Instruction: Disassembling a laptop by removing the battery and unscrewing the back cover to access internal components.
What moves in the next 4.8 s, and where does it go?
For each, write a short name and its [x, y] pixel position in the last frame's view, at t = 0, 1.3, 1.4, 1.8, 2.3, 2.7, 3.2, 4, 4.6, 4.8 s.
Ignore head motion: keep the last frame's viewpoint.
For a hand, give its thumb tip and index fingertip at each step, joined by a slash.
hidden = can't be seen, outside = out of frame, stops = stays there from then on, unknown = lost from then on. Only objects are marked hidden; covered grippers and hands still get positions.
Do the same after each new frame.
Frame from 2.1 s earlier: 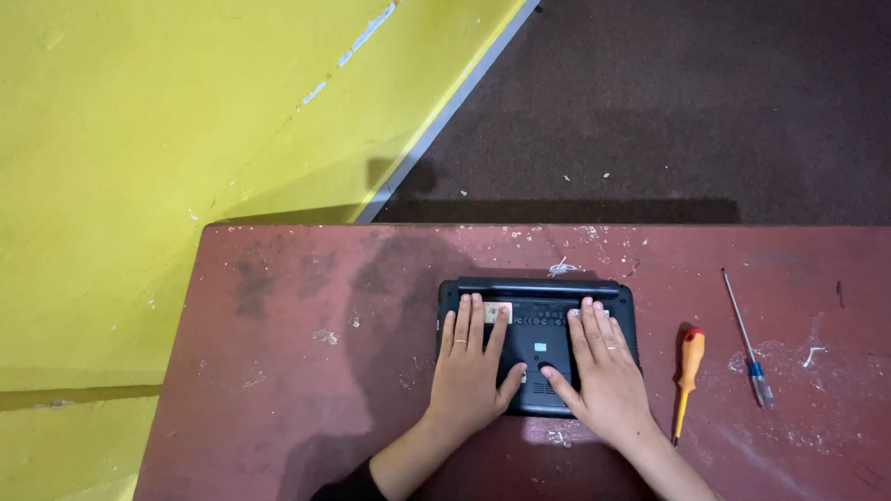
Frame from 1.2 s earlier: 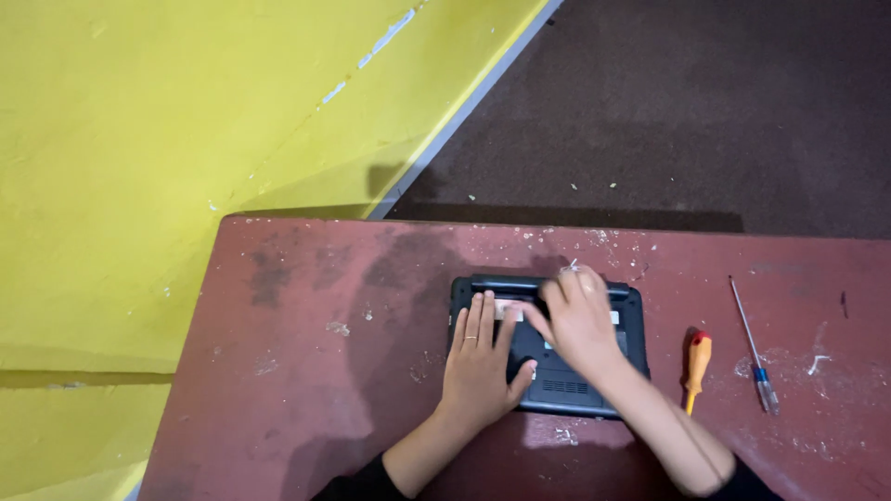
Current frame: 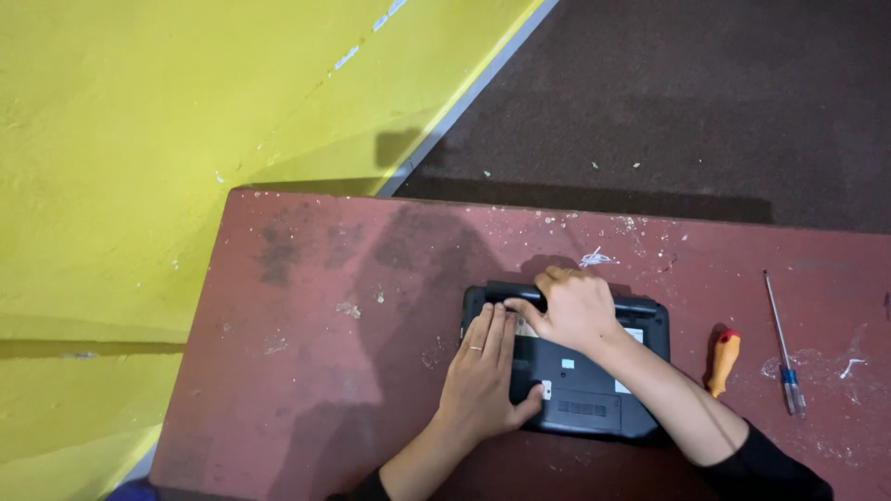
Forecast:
black laptop battery: [546, 296] [565, 298] [563, 298] [560, 298] [535, 207] [479, 240] [481, 241] [466, 243] stops
orange screwdriver with red cap: [721, 367] [721, 367] [721, 367] [721, 367] [721, 367] [721, 367] [721, 367] [721, 367] [765, 419] [761, 415]
left hand: [540, 386]/[512, 315] [635, 383]/[621, 339] [637, 379]/[620, 339] [633, 378]/[614, 339] [611, 375]/[615, 326] [555, 380]/[556, 322] [557, 381]/[557, 326] [582, 399]/[576, 326] [607, 424]/[605, 324] [606, 422]/[606, 322]
right hand: [508, 301]/[549, 297] [603, 314]/[589, 296] [593, 317]/[584, 289] [590, 314]/[590, 292] [574, 230]/[570, 205] [503, 251]/[508, 241] [516, 258]/[502, 224] [703, 347]/[748, 305] [742, 443]/[794, 431] [736, 434]/[784, 427]

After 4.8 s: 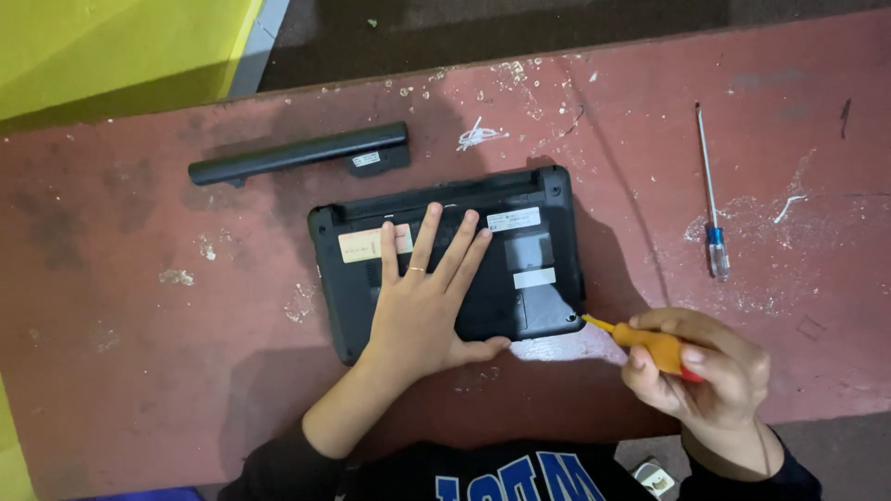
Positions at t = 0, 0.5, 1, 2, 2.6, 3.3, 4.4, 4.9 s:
orange screwdriver with red cap: [654, 347] [640, 364] [617, 364] [620, 364] [612, 371] [618, 387] [596, 351] [604, 365]
left hand: [504, 344]/[487, 232] [507, 346]/[485, 234] [505, 349]/[483, 238] [607, 365]/[608, 354] [624, 421]/[624, 333] [595, 387]/[598, 367] [584, 359]/[595, 341] [579, 364]/[590, 347]
right hand: [636, 351]/[685, 350] [627, 371]/[674, 377] [599, 366]/[642, 365] [639, 408]/[613, 384] [634, 420]/[617, 385] [630, 420]/[598, 423] [609, 385]/[600, 381] [635, 417]/[610, 421]

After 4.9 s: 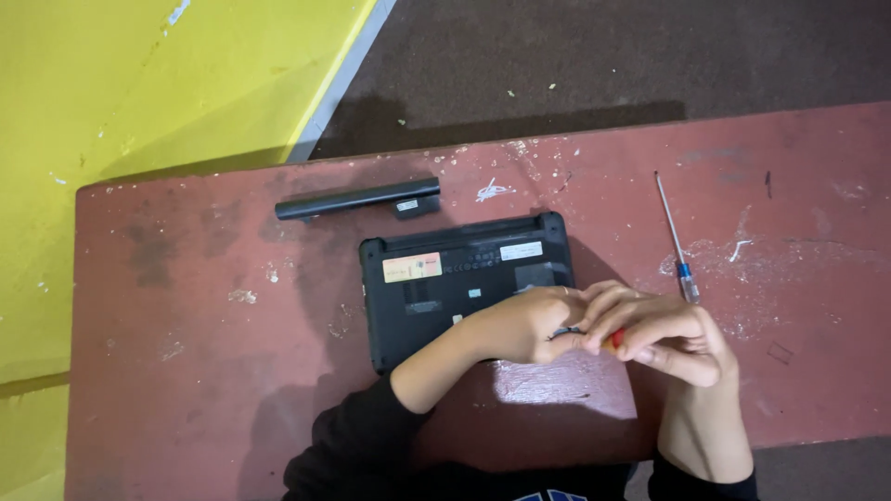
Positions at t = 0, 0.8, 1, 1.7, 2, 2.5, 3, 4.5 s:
left hand: [592, 347]/[599, 340] [620, 378]/[614, 336] [613, 357]/[600, 330] [624, 373]/[603, 316] [606, 349]/[605, 336] [599, 347]/[608, 341] [613, 375]/[614, 333] [623, 361]/[607, 325]
right hand: [637, 358]/[618, 366] [637, 364]/[626, 358] [638, 372]/[621, 355] [630, 365]/[619, 354] [644, 347]/[624, 340] [639, 349]/[620, 333] [636, 383]/[615, 357] [643, 360]/[617, 332]

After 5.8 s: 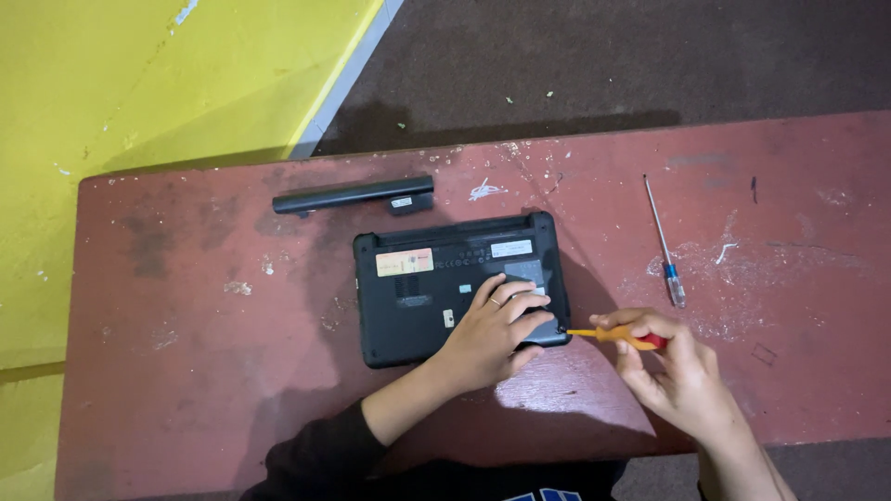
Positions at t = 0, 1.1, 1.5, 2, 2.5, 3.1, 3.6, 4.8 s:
orange screwdriver with red cap: [624, 335] [510, 288] [368, 273] [430, 258] [434, 260] [504, 274] [484, 316] [383, 379]
left hand: [539, 353]/[551, 317] [365, 307]/[370, 303] [296, 286]/[304, 276] [288, 283]/[293, 278] [295, 293]/[290, 263] [373, 370]/[372, 283] [407, 371]/[412, 281] [399, 368]/[408, 284]
right hand: [620, 349]/[635, 332] [523, 295]/[560, 287] [378, 285]/[401, 266] [440, 263]/[471, 259] [442, 260]/[479, 260] [501, 280]/[536, 245] [476, 317]/[495, 293] [371, 392]/[369, 399]

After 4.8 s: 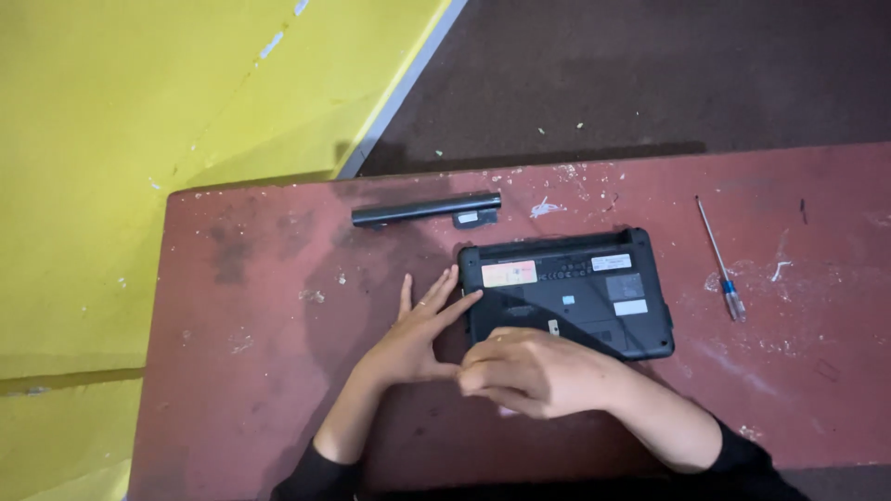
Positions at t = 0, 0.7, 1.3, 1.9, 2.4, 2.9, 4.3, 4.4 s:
orange screwdriver with red cap: [487, 374] [479, 359] [493, 363] [507, 366] [512, 378] [492, 359] [491, 373] [494, 368]
left hand: [469, 376]/[479, 293] [477, 372]/[495, 369] [485, 376]/[492, 368] [493, 360]/[504, 359] [502, 373]/[502, 362] [512, 376]/[517, 356] [495, 382]/[489, 356] [491, 373]/[482, 368]
right hand: [477, 387]/[474, 393] [497, 370]/[467, 380] [503, 371]/[474, 357] [504, 383]/[490, 373] [503, 404]/[498, 391] [494, 366]/[470, 352] [485, 392]/[466, 383] [504, 375]/[475, 364]

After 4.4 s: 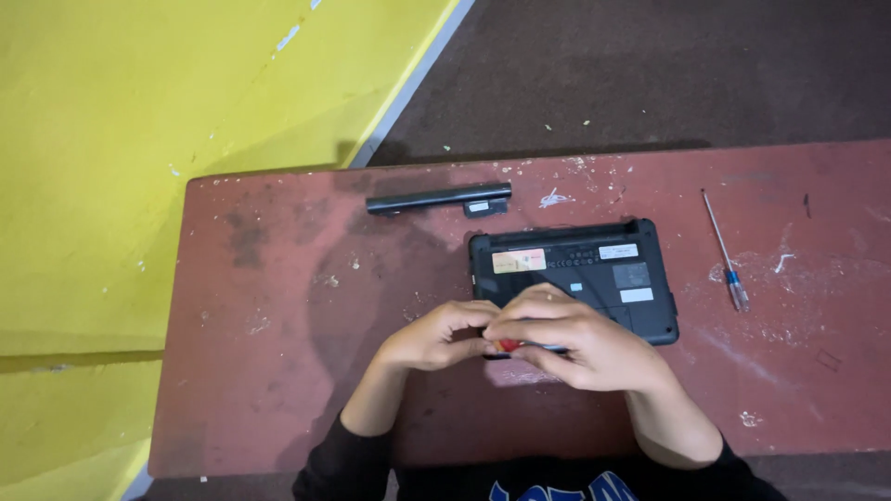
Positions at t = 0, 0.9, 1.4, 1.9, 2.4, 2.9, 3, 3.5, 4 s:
orange screwdriver with red cap: [505, 345] [508, 342] [502, 341] [524, 347] [532, 340] stops
left hand: [501, 352]/[493, 347] [499, 351]/[516, 344] [521, 373]/[501, 336] [497, 364]/[499, 330] [497, 358]/[498, 327] stops
right hand: [516, 350]/[488, 338] [507, 360]/[493, 333] [508, 349]/[497, 329] [521, 357]/[511, 346] [525, 348]/[521, 341] stops

